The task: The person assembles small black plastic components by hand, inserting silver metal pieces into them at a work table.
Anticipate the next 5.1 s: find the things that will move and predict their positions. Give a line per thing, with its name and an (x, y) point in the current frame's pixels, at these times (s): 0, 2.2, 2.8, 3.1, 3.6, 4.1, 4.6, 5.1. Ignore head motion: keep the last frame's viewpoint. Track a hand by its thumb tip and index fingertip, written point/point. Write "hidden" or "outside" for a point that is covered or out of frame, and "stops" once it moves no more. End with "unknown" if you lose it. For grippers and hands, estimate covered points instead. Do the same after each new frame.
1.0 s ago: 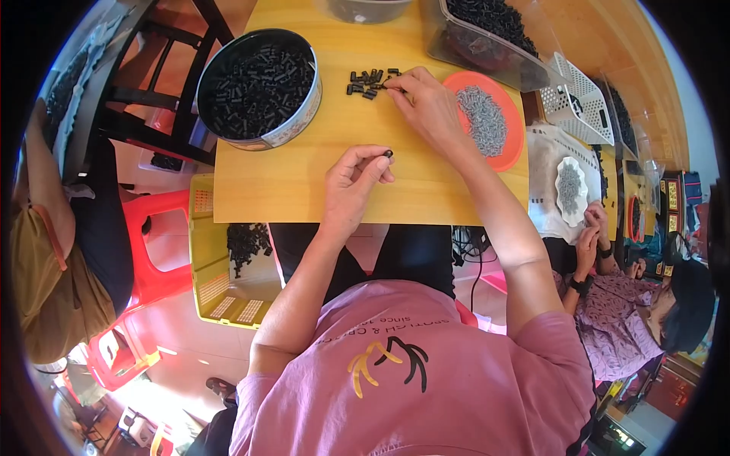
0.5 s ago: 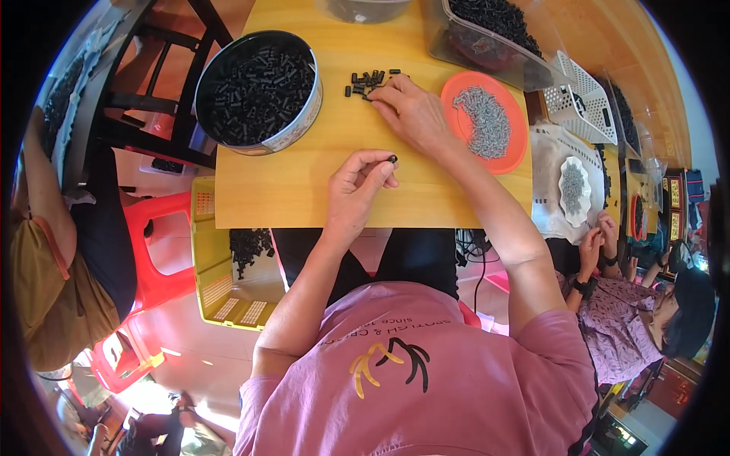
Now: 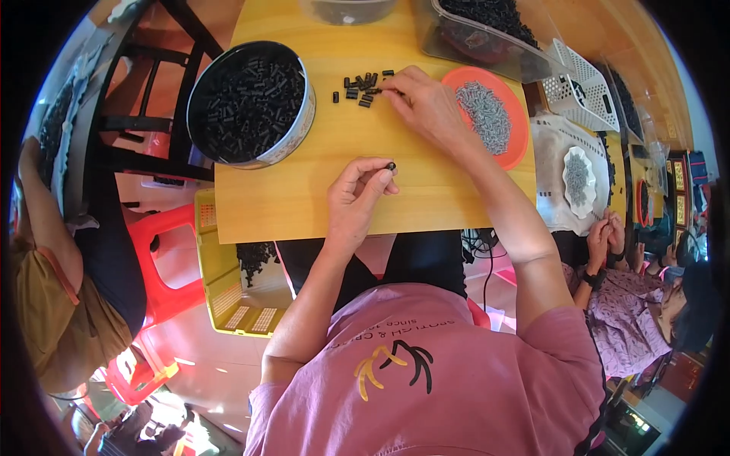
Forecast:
small black plastic component: (391, 166) (386, 170) (382, 169) (388, 161) (390, 163) (392, 169) (392, 186) (425, 231)
black plastic tube: hidden hidden (384, 71) (394, 156) (395, 161) (398, 169) (402, 181) (439, 229)
left hand: (388, 175)/(389, 162) (382, 177)/(383, 165) (379, 176)/(381, 164) (384, 169)/(385, 156) (389, 171)/(388, 159) (390, 174)/(391, 166) (391, 197)/(387, 180) (416, 237)/(425, 222)
right hand: (390, 94)/(387, 87) (380, 80)/(382, 76) (390, 79)/(391, 79) (403, 151)/(394, 148) (399, 157)/(398, 156) (399, 164)/(400, 164) (430, 174)/(401, 180) (448, 218)/(409, 219)

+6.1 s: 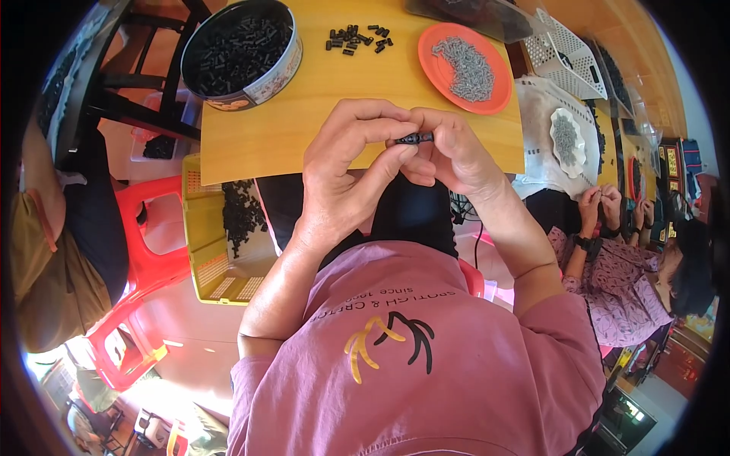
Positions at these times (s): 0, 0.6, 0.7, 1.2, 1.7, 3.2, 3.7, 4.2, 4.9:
small black plastic component: (407, 140) (381, 174) (360, 174) hidden hidden hidden hidden hidden hidden
small black plastic component: hidden hidden hidden (348, 52) (348, 78) (409, 113) (396, 119) stops
left hand: (406, 150)/(408, 128) (384, 180)/(382, 159) (361, 182)/(357, 161) (228, 220)/(209, 207) (302, 157)/(300, 135) (406, 122)/(410, 107) (395, 126)/(397, 117) stops
right hand: (441, 123)/(391, 133) (400, 159)/(363, 164) (372, 159)/(346, 169) (353, 58)/(356, 49) (353, 81)/(356, 75) (424, 117)/(421, 110) (457, 70)/(456, 64) (441, 62)/(441, 58) (404, 117)/(400, 111)

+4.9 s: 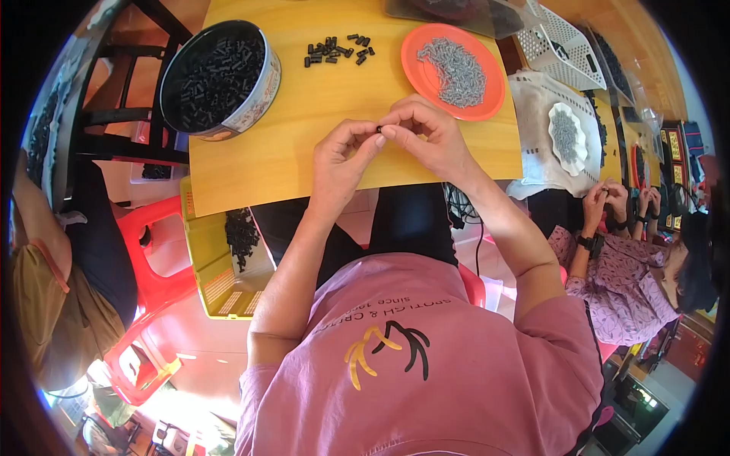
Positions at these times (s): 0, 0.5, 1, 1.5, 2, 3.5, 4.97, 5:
small black plastic component: (379, 130) (369, 128) (350, 119) (348, 121) (351, 126) (374, 161) hidden hidden
black plastic tube: hidden hidden (365, 52) (360, 54) (358, 122) (384, 157) hidden hidden
left hand: (382, 139)/(379, 132) (369, 135)/(365, 125) (350, 127)/(347, 120) (351, 128)/(348, 121) (357, 133)/(351, 122) (373, 170)/(371, 154) (322, 137)/(319, 119) (329, 134)/(325, 116)
right hand: (390, 132)/(386, 126) (381, 138)/(373, 123) (382, 51)/(379, 44) (375, 53)/(373, 48) (365, 120)/(358, 116) (389, 145)/(375, 157) (353, 109)/(348, 97) (354, 115)/(348, 101)

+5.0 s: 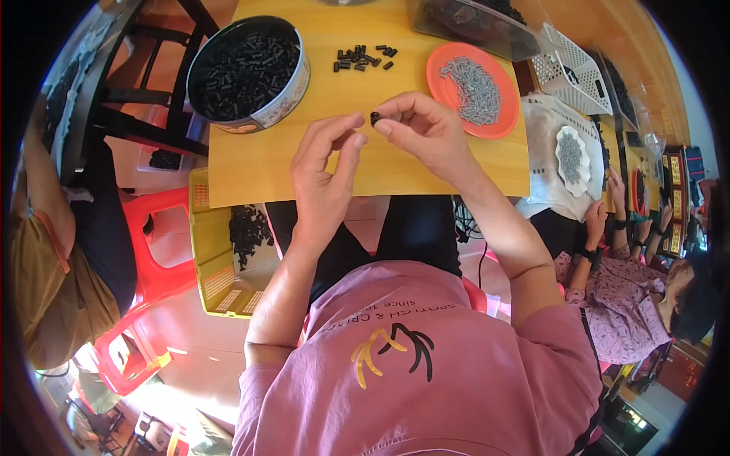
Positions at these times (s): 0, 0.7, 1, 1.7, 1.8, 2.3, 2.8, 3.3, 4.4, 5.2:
small black plastic component: (375, 117) (387, 129) stops
left hand: (357, 139)/(355, 121) (385, 136)/(386, 125) stops
right hand: (383, 123)/(378, 110) (458, 95)/(457, 86) (468, 90)/(467, 83) (469, 78)/(470, 75) (470, 88)/(471, 83) (470, 86)/(468, 77) (504, 85)/(509, 82) (507, 91)/(509, 91) (470, 105)/(469, 97) (463, 110)/(465, 105)

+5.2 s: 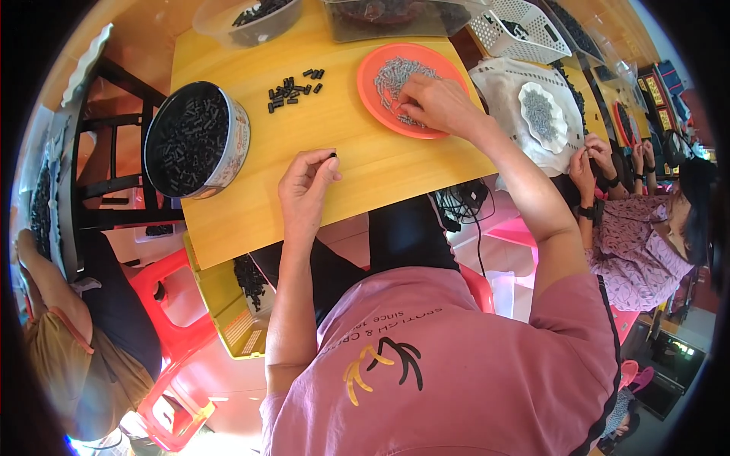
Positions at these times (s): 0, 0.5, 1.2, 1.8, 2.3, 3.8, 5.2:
small silver metal piece: (392, 109) (396, 92) (337, 152) hidden hidden hidden hidden
right hand: (408, 105)/(409, 99) (412, 96)/(405, 93) (343, 151)/(341, 152) (337, 149)/(348, 152) (311, 96)/(310, 90) (294, 80)/(290, 77) (303, 79)/(298, 77)

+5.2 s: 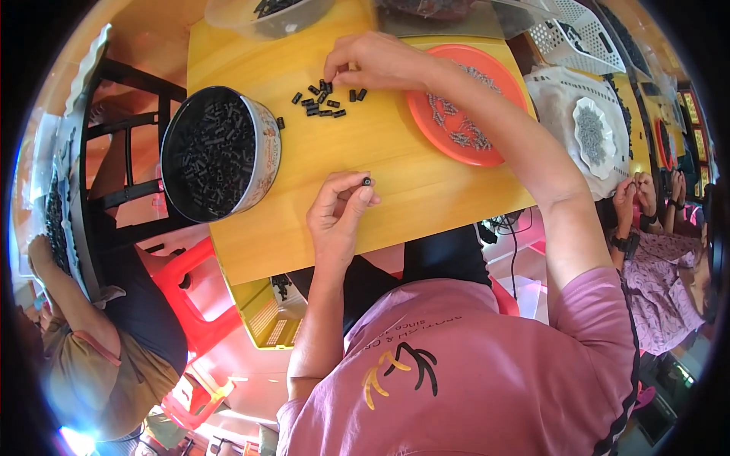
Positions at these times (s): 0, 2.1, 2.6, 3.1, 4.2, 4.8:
small black plastic component: (366, 181) (367, 181) (369, 180) (368, 180) (377, 174) (391, 151)
long black plastic component: hidden (331, 81) (330, 78) (327, 81) (304, 99) hidden
left hand: (368, 190)/(366, 176) (368, 189)/(367, 176) (369, 189)/(368, 176) (369, 189)/(368, 175) (376, 183)/(376, 171) (392, 166)/(388, 150)
right hand: (340, 79)/(335, 76) (341, 68)/(339, 63) (338, 68)/(333, 66) (337, 73)/(332, 68) (314, 91)/(296, 83) (244, 312)/(224, 307)

